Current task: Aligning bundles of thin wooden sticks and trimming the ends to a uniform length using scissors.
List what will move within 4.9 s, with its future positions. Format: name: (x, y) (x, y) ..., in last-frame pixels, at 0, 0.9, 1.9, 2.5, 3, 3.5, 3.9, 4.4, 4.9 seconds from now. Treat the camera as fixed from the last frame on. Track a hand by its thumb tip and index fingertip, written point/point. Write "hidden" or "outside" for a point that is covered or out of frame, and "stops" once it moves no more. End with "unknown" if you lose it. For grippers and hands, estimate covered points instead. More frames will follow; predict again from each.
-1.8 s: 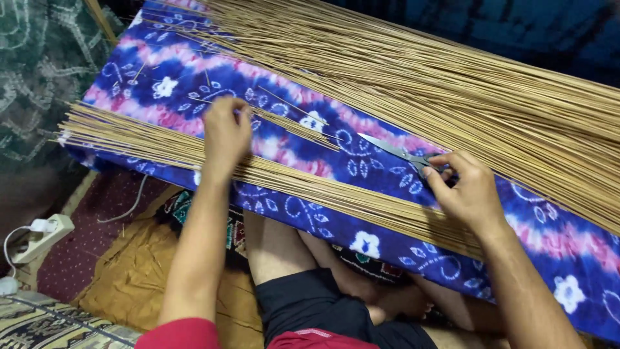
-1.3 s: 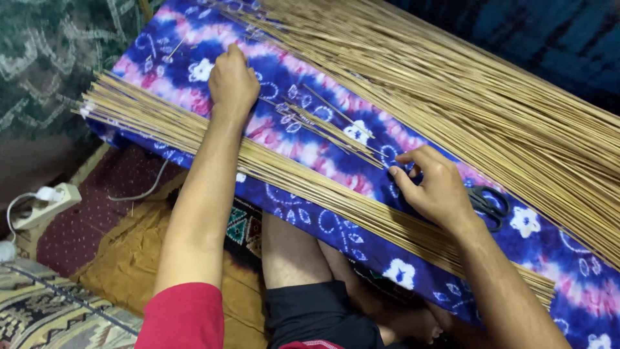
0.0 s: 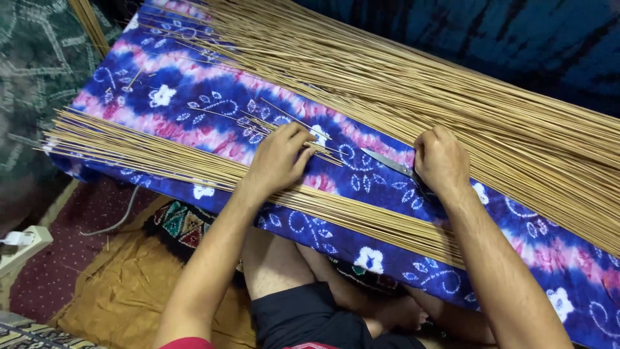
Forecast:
long thin wooden stick: (380, 145) (416, 219) (356, 197) (263, 176) (306, 183) (298, 183) stops
left hand: (311, 151)/(312, 143) (398, 222)/(402, 218) (353, 198)/(356, 202) (399, 219)/(404, 219) (415, 212)/(416, 218) (401, 225)/(405, 222) (396, 226)/(400, 220) (402, 226)/(412, 222) (411, 223)/(414, 224)
right hand: (421, 149)/(422, 147) (431, 232)/(429, 228) (500, 239)/(501, 235) (479, 246)/(477, 237) (521, 250)/(520, 244) (517, 251)/(518, 246) (517, 254)/(518, 249) (528, 262)/(523, 257) (534, 249)/(541, 235)

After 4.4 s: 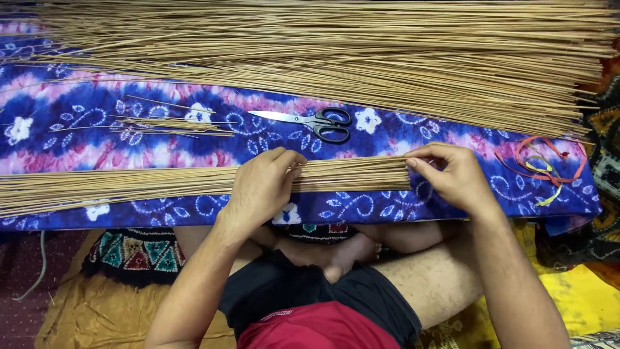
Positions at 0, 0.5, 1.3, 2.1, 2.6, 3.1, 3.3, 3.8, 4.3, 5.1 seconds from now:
long thin wooden stick: (182, 169) (179, 167) (185, 167) (186, 177) (227, 170) (250, 170) (292, 167) (318, 174) (361, 183) (379, 200)
left hand: (294, 173)/(301, 166) (297, 167)/(302, 167) (295, 171)/(300, 174) (317, 179)/(313, 182) (289, 169)/(289, 170) (306, 173)/(303, 178) (278, 171)/(278, 172) (290, 180)/(286, 177) (294, 177)/(289, 183) (300, 181)/(293, 182)
right hand: (414, 165)/(409, 162) (418, 153)/(424, 139) (413, 159)/(428, 141) (338, 187)/(328, 172) (377, 170)/(368, 164) (337, 179)/(332, 171) (369, 180)/(363, 174) (348, 185)/(344, 179) (331, 188)/(332, 188) (339, 196)/(332, 188)

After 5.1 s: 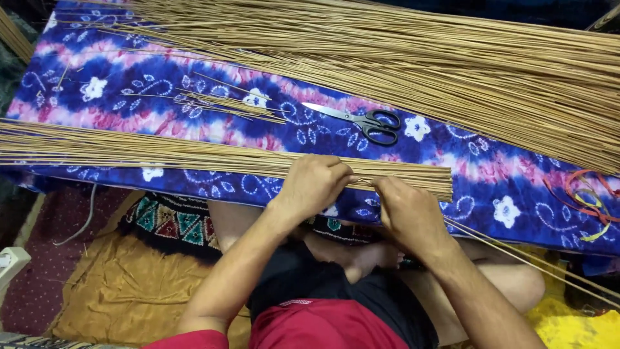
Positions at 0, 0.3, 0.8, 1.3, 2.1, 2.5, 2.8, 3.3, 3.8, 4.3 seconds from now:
black-handled scissors: (357, 120) (357, 120) (357, 120) (357, 120) (357, 120) (351, 122) (345, 133) (325, 135) (303, 144) (303, 143)
long thin wooden stick: (426, 207) (433, 207) (410, 209) (406, 215) (375, 227) (360, 225) (359, 222) (367, 229) stops
left hand: (349, 176)/(342, 176) (322, 162)/(321, 164) (330, 170)/(325, 174) (303, 156)/(286, 143) (278, 153)/(287, 140) (274, 156)/(283, 143) (275, 155)/(284, 142) (279, 155)/(285, 143) (285, 159)/(293, 146) (287, 158)/(297, 148)
right hand: (384, 197)/(377, 189) (412, 201)/(402, 193) (373, 195)/(366, 189) (380, 196)/(368, 191) (378, 159)/(380, 154) (371, 138)/(376, 129) (363, 150)/(368, 136) (330, 162)/(364, 148) (316, 164)/(342, 147) (325, 157)/(342, 143)

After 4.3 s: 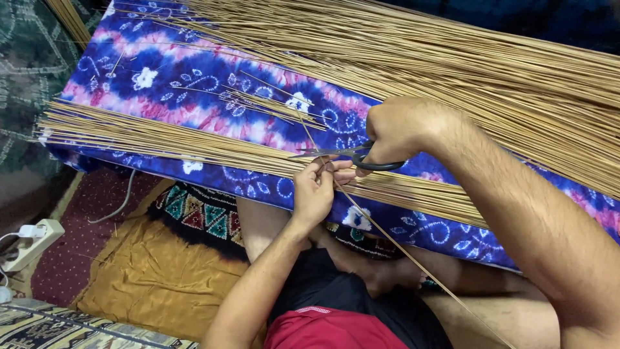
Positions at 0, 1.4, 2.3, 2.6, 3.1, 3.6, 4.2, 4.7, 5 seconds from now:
black-handled scissors: (351, 154) (409, 139) stops
long thin wooden stick: (403, 250) (449, 296) (491, 240) (452, 226) (414, 192) (378, 182) (313, 159) (297, 151) (301, 152)
left hand: (327, 165)/(338, 156) (326, 166)/(336, 157) (310, 147)/(308, 163) (374, 188)/(376, 185) (325, 159)/(326, 162) (389, 186)/(388, 185) (386, 188)/(387, 186) (364, 169)/(368, 174) (367, 167)/(368, 171)
right hand: (372, 171)/(390, 157) (429, 159)/(434, 146) (428, 206)/(422, 212) (388, 201)/(381, 199) (432, 198)/(424, 198) (408, 197)/(410, 201) (420, 196)/(422, 195) (511, 199)/(508, 192) (510, 201)/(514, 197)

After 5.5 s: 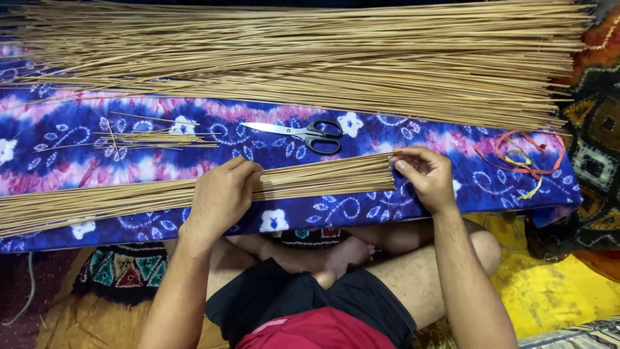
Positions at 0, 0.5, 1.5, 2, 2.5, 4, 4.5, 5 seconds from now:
right hand: (396, 162)/(397, 149) (395, 160)/(396, 149) (391, 163)/(392, 154) (392, 165)/(391, 159) (397, 167)/(389, 162) (397, 168)/(395, 158) (390, 171)/(386, 162) (390, 169)/(386, 164)

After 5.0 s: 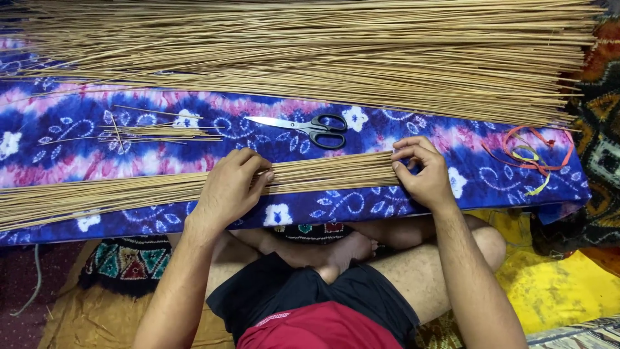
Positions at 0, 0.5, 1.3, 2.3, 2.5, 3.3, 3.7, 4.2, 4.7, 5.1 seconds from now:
long thin wooden stick: hidden hidden (111, 100) (131, 91) (135, 93) (191, 95) (212, 96) (217, 104) (265, 170) (256, 168)
left hand: (267, 175)/(266, 170) (262, 169)/(261, 164) (110, 158)/(94, 154) (96, 153)/(92, 148) (92, 147)/(89, 144) (133, 148)/(129, 134) (147, 149)/(143, 139) (168, 173)/(163, 162) (267, 175)/(266, 159) (223, 174)/(228, 172)
right hand: (395, 163)/(391, 158) (397, 159)/(393, 155) (200, 142)/(202, 137) (177, 118)/(165, 111) (182, 123)/(168, 111) (222, 111)/(221, 108) (250, 101)/(249, 96) (262, 104)/(265, 105) (289, 167)/(287, 165) (346, 162)/(343, 159)

